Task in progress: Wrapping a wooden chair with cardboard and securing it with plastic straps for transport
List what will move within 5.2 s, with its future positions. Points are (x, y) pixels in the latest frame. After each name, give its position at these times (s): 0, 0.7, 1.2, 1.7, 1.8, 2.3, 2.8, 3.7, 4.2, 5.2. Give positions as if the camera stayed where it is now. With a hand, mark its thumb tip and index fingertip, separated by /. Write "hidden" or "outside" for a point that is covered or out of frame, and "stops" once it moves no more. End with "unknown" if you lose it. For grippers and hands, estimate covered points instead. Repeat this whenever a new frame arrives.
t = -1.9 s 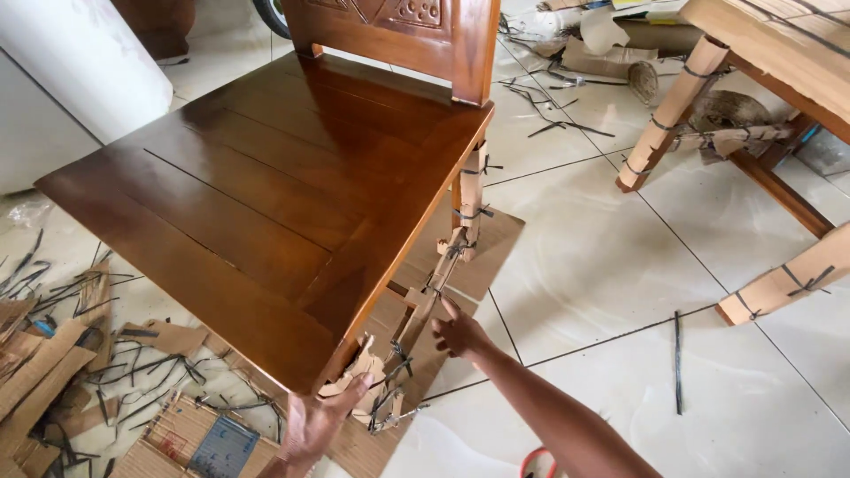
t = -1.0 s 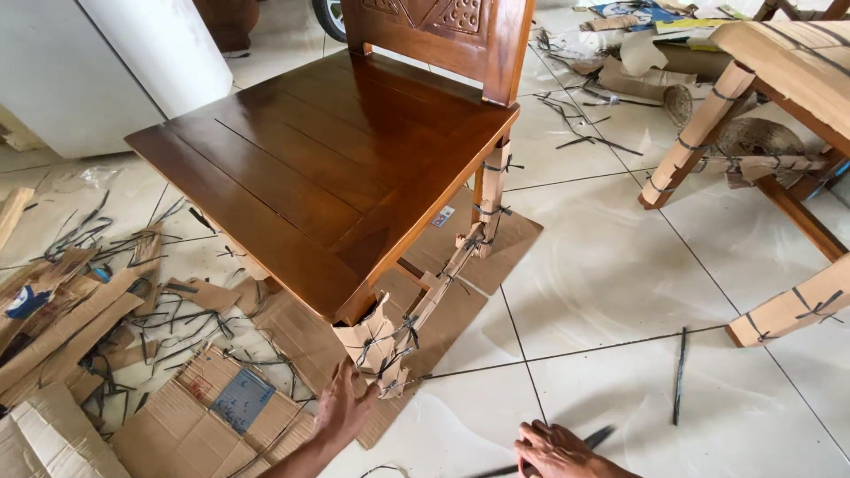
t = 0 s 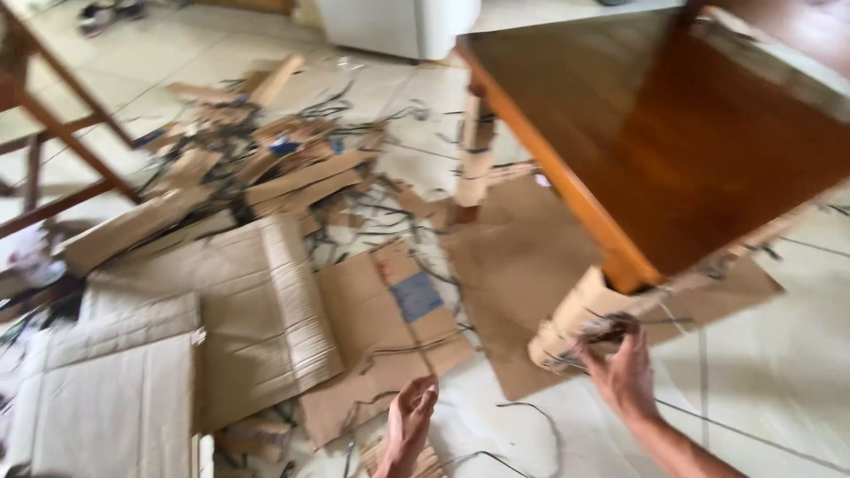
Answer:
large creased cardboard sheet with a small hole: (232, 312) (207, 323) (224, 316) (291, 337) (294, 326) (321, 302) (362, 287) (493, 207) (600, 167) (682, 120)
left hand: (434, 391)/(435, 381) (289, 391)/(298, 393) (307, 389)/(321, 401) (390, 423)/(409, 420) (350, 433)/(364, 431) (310, 404)/(323, 391) (353, 375)/(367, 372) (363, 281)/(385, 277) (433, 170)/(439, 187) (555, 75)/(539, 106)
right hand: (568, 346)/(608, 333) (586, 344)/(606, 327) (510, 425)/(508, 406) (401, 352)/(401, 324) (405, 348)/(409, 322) (452, 355)/(449, 330) (499, 343)/(494, 332) (534, 400)/(545, 372) (611, 368)/(597, 345) (721, 247)/(717, 222)

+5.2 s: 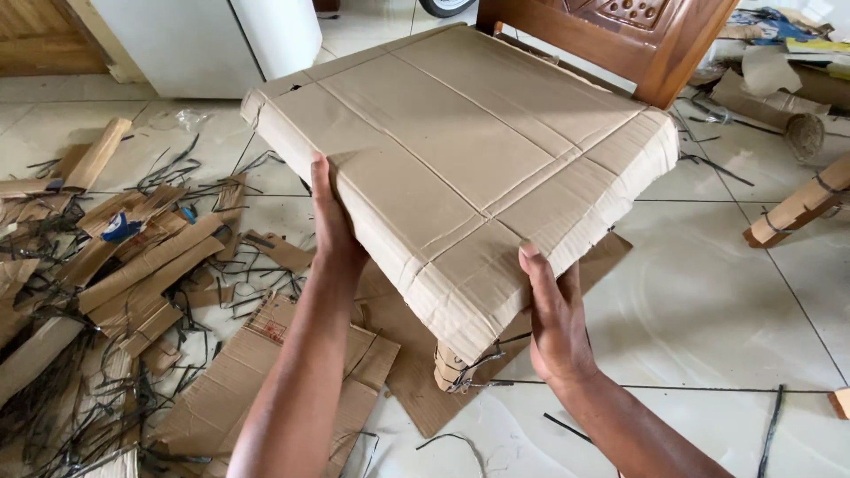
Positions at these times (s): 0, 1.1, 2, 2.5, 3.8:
large creased cardboard sheet with a small hole: (458, 159) (522, 184) (525, 178) (530, 174) (487, 224)
brown cardboard piece with a blue label: (272, 392) (272, 392) (272, 392) (272, 392) (262, 420)
left hand: (326, 139)/(346, 156) (460, 253)/(464, 245) (456, 265)/(464, 261) (465, 278)/(466, 201) (370, 457)/(371, 421)
right hand: (530, 265)/(530, 234) (741, 238)/(717, 232) (600, 315)/(612, 253) (611, 308)/(608, 257) (462, 448)/(457, 410)

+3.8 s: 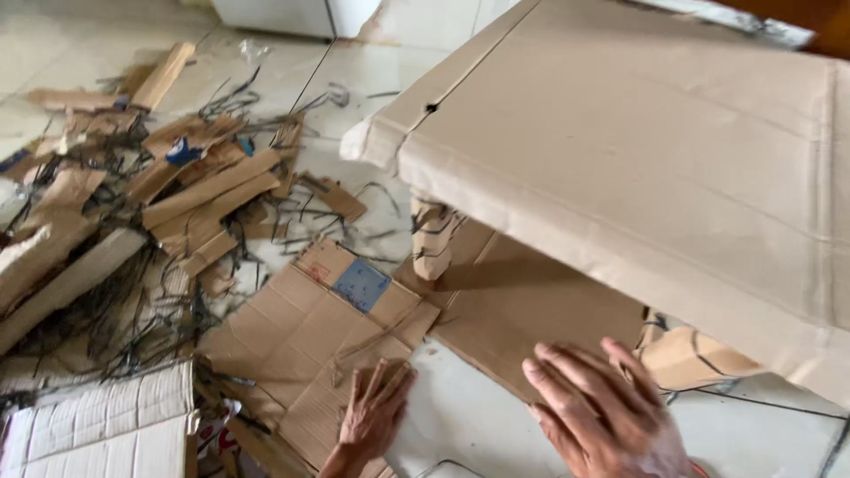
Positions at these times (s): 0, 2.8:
brown cardboard piece with a blue label: (312, 352) (179, 369)
left hand: (407, 404)/(412, 370) (495, 378)/(501, 362)
right hand: (532, 411)/(534, 372) (566, 451)/(559, 438)

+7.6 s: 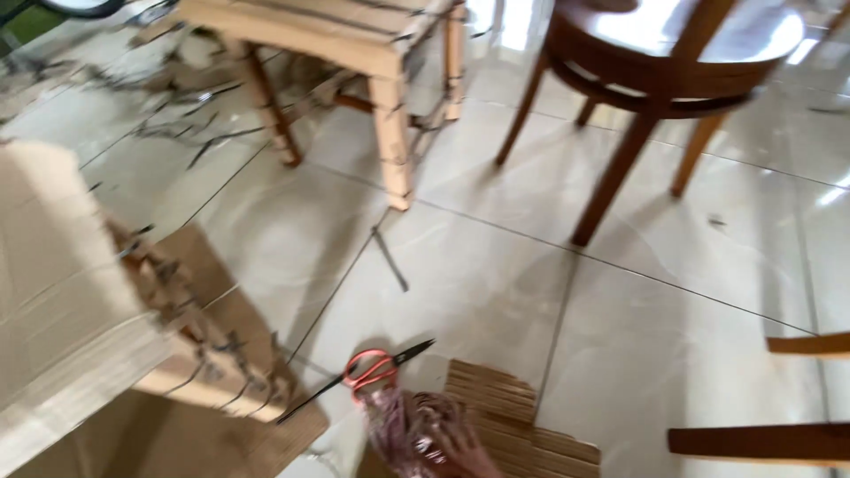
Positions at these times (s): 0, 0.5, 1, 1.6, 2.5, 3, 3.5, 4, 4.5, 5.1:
large creased cardboard sheet with a small hole: (53, 292) (53, 292) (53, 292) (53, 292) (53, 292) (53, 292) (53, 292) (53, 292) (53, 292) outside
short black strap piece: (308, 400) (308, 400) (300, 407) (276, 443) (297, 468) outside outside outside outside outside
pink patterned cloth: (405, 432) (357, 451) stops
right hand: (434, 467)/(416, 450) (447, 417)/(420, 402) (354, 395)/(355, 382) (306, 417)/(301, 423) (283, 471)/(287, 468) (327, 473)/(322, 461) outside outside outside outside

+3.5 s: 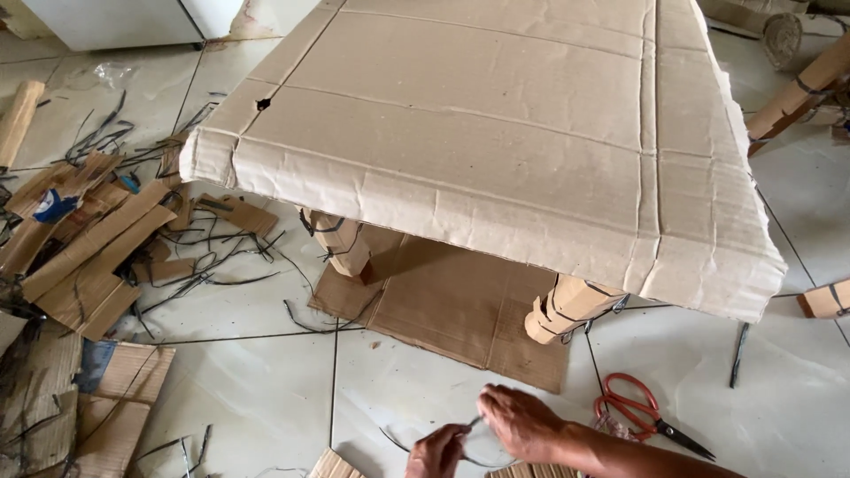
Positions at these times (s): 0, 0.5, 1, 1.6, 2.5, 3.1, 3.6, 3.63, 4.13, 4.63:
large creased cardboard sheet with a small hole: (491, 126) (491, 126) (491, 126) (487, 101) (484, 93) (486, 93) (495, 95) (495, 95) (483, 106) (488, 106)
short black strap piece: (474, 422) (489, 385) (503, 398) (528, 393) stops
thin curled strap piece: (458, 451) (447, 429) (476, 405) (515, 412) stops
left hand: (463, 442)/(466, 426) (447, 427)/(447, 414) (436, 394)/(439, 370) (458, 230)/(470, 142) (455, 187)/(463, 152) (394, 136)/(385, 102) (311, 47)/(254, 82) (308, 45)/(254, 85) (292, 40)/(253, 90) (300, 64)/(284, 74)
right hand: (495, 414)/(490, 417) (489, 394)/(487, 393) (512, 402)/(513, 396) (544, 239)/(564, 165) (562, 210)/(554, 153) (563, 183)/(552, 150) (563, 200)/(552, 156) (560, 204)/(551, 157) (664, 174)/(727, 130) (681, 150)/(743, 185)

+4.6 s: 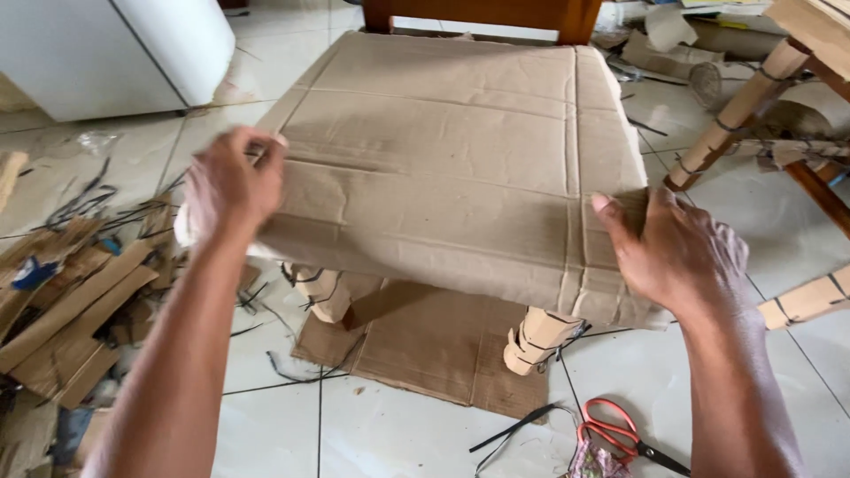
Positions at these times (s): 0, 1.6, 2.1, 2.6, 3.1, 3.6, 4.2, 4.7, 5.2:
large creased cardboard sheet with a small hole: (445, 166) (361, 195) stops
roll of black plastic strap: hidden hidden hidden outside (245, 450) outside (116, 431) (96, 449) (96, 449)

